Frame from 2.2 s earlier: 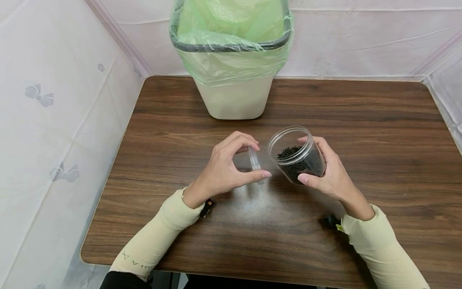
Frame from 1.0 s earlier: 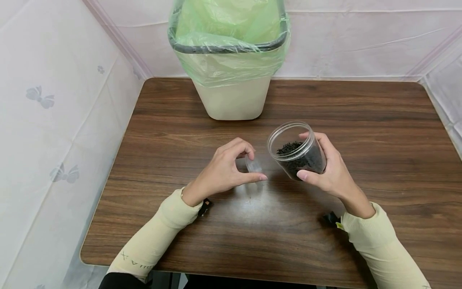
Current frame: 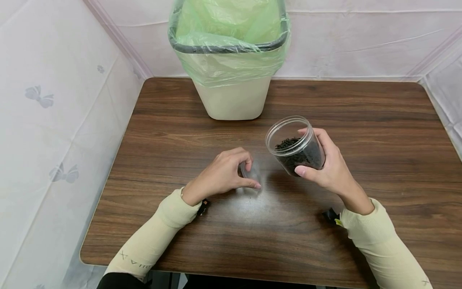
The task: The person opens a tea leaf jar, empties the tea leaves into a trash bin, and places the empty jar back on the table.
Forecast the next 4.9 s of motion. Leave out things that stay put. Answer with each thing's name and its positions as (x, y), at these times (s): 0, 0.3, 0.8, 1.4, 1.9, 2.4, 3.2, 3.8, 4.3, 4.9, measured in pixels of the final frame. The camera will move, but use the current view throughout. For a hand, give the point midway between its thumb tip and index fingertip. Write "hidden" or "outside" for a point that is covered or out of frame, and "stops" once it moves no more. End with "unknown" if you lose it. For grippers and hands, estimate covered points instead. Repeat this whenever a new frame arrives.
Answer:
clear plastic tea jar: (295, 147) (295, 147) (296, 148) (298, 148) (300, 142) (302, 138) (304, 134) (304, 133) (304, 132) (305, 129)
left hand: (247, 180) (246, 183) (249, 183) (248, 184) (250, 176) (248, 165) (240, 151) (235, 145) (230, 140) (225, 136)
right hand: (294, 151) (295, 151) (294, 152) (296, 150) (298, 144) (300, 141) (303, 137) (303, 137) (305, 136) (307, 134)

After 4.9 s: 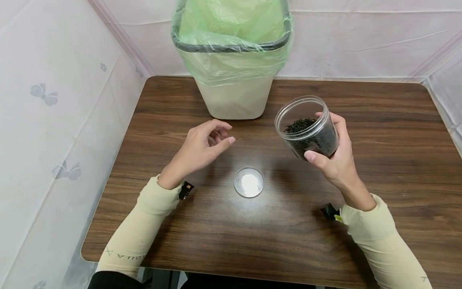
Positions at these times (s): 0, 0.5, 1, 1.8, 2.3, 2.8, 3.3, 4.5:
clear plastic tea jar: (307, 128) (308, 127) (309, 124) (311, 121) (314, 117) (317, 115) (317, 111) (320, 99)
left hand: (226, 135) (223, 132) (218, 125) (208, 112) (201, 106) (197, 100) (190, 91) (175, 72)
right hand: (309, 134) (309, 132) (312, 130) (314, 126) (316, 123) (319, 121) (320, 117) (323, 105)

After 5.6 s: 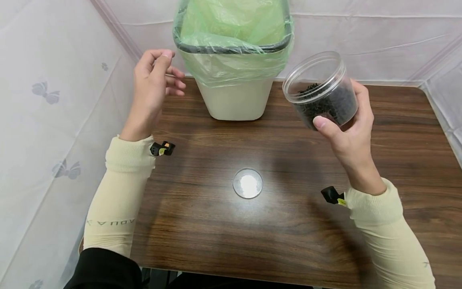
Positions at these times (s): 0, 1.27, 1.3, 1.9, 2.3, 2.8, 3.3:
clear plastic tea jar: (320, 92) (323, 77) (323, 77) (322, 67) (321, 62) (321, 56) (320, 50)
left hand: (167, 54) (161, 32) (161, 32) (163, 27) (167, 24) (169, 19) (173, 17)
right hand: (322, 99) (324, 85) (324, 85) (323, 75) (323, 71) (323, 64) (324, 59)

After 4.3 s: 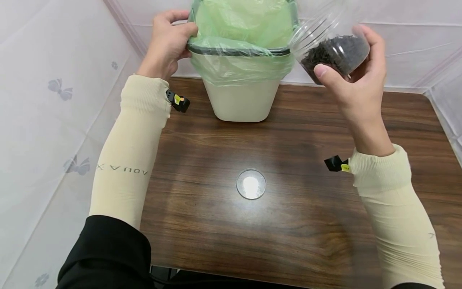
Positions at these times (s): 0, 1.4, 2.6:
clear plastic tea jar: hidden (325, 26) (318, 17)

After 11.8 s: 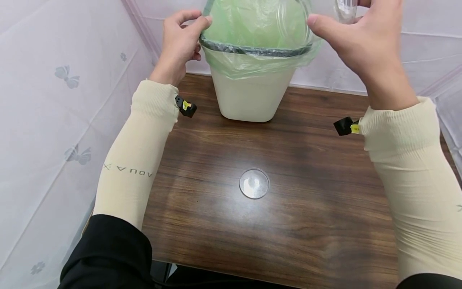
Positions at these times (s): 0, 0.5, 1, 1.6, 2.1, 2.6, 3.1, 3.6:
clear plastic tea jar: hidden hidden (338, 26) (347, 35) (349, 48) (348, 58) (346, 66) (341, 75)

